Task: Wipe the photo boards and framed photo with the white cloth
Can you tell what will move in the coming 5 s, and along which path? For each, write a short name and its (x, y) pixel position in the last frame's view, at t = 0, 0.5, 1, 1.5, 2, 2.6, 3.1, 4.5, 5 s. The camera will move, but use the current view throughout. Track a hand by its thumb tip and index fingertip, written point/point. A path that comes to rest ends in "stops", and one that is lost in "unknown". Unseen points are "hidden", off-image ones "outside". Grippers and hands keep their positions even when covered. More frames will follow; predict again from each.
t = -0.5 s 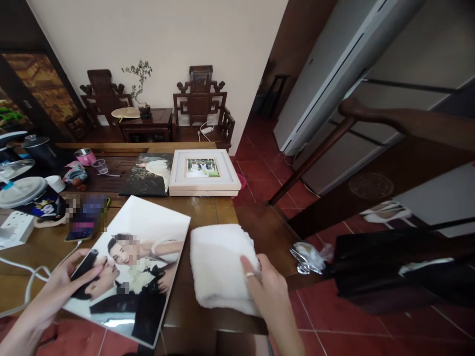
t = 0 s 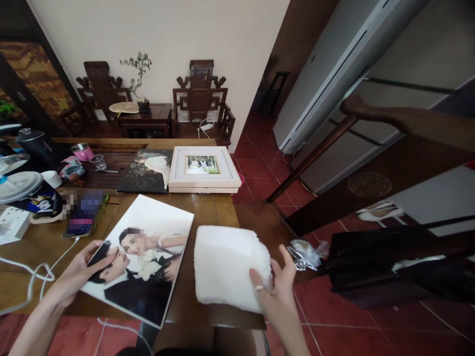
white wedding portrait photo board: (138, 257) (147, 252) (156, 251) (177, 247) (181, 246) stops
folded white cloth: (232, 267) (233, 268) (236, 258) (226, 250) (246, 227) (222, 237) (223, 237) hidden (218, 272)
left hand: (115, 253)/(113, 245) (125, 253)/(115, 241) (137, 248)/(129, 228) (159, 233)/(157, 214) (160, 252)/(159, 228) (162, 248)/(160, 229) (161, 250)/(157, 225) (157, 251)/(157, 228) (157, 251)/(157, 228)
right hand: (254, 267)/(279, 247) (221, 297)/(207, 289) (258, 287)/(251, 273) (252, 276)/(243, 273) (259, 251)/(248, 253) (232, 259)/(213, 258) (235, 264)/(209, 252) unknown

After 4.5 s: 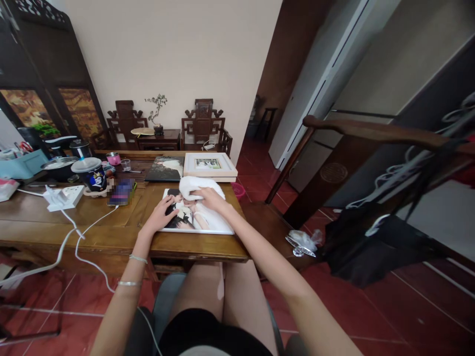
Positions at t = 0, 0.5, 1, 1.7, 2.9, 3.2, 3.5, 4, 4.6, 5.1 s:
folded white cloth: hidden (224, 218) (217, 194) (217, 198) (213, 194) (222, 227) (218, 205) (217, 202) (206, 196) (208, 219)

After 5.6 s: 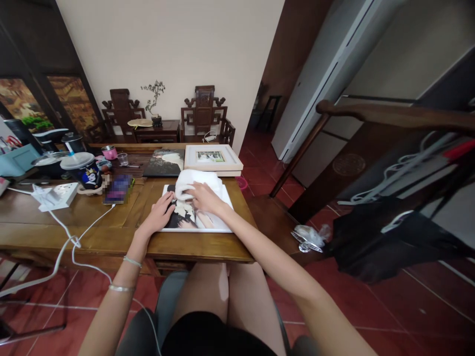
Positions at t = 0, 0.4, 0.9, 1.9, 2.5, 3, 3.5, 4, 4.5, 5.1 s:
folded white cloth: (199, 187) (206, 214) (196, 189) (210, 195) (216, 215) (181, 185) (226, 190) (222, 188) (229, 220) (217, 183)
right hand: (196, 200)/(183, 195) (212, 235)/(193, 232) (196, 204)/(179, 199) (199, 211)/(186, 204) (222, 234)/(199, 231) (180, 191)/(169, 194) (232, 204)/(213, 200) (226, 200)/(207, 196) (245, 246)/(216, 242) (221, 189)/(204, 189)

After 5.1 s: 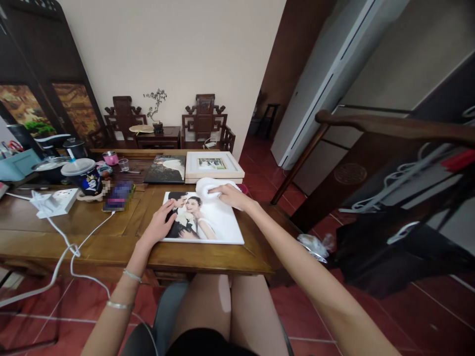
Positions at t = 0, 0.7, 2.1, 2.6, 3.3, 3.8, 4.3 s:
folded white cloth: (218, 191) (227, 218) (224, 211) (221, 210) (214, 228) (203, 200) (204, 209)
right hand: (223, 197)/(206, 197) (234, 239)/(213, 235) (215, 229)/(207, 229) (213, 223)/(205, 221) (208, 250)/(199, 249) (193, 214)/(187, 213) (193, 225)/(186, 223)

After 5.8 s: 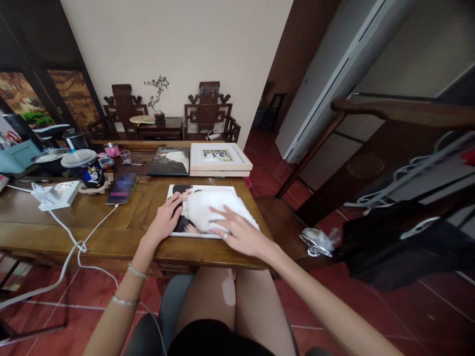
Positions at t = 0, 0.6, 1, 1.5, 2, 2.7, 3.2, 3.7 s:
folded white cloth: (217, 212) (196, 185) (235, 205) (229, 192) (236, 226) (233, 203) (229, 202) (232, 213)
right hand: (212, 229)/(204, 227) (187, 188)/(184, 194) (226, 218)/(221, 219) (220, 196)/(217, 202) (230, 250)/(227, 253) (224, 215)/(218, 214) (222, 215)/(215, 213) (226, 237)/(215, 237)

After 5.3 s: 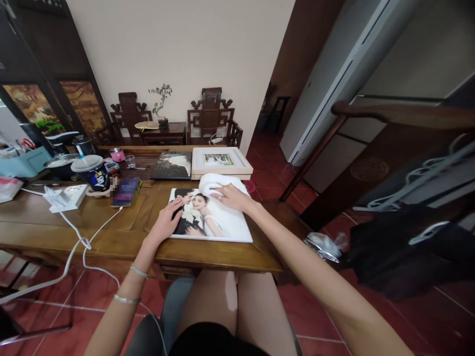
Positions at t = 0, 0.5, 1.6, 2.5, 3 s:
folded white cloth: (222, 188) (239, 240) (234, 232) (226, 232) (208, 188)
right hand: (213, 195)/(207, 193) (236, 268)/(229, 273) (229, 259)/(220, 260) (220, 257)/(209, 259) (198, 198)/(193, 201)

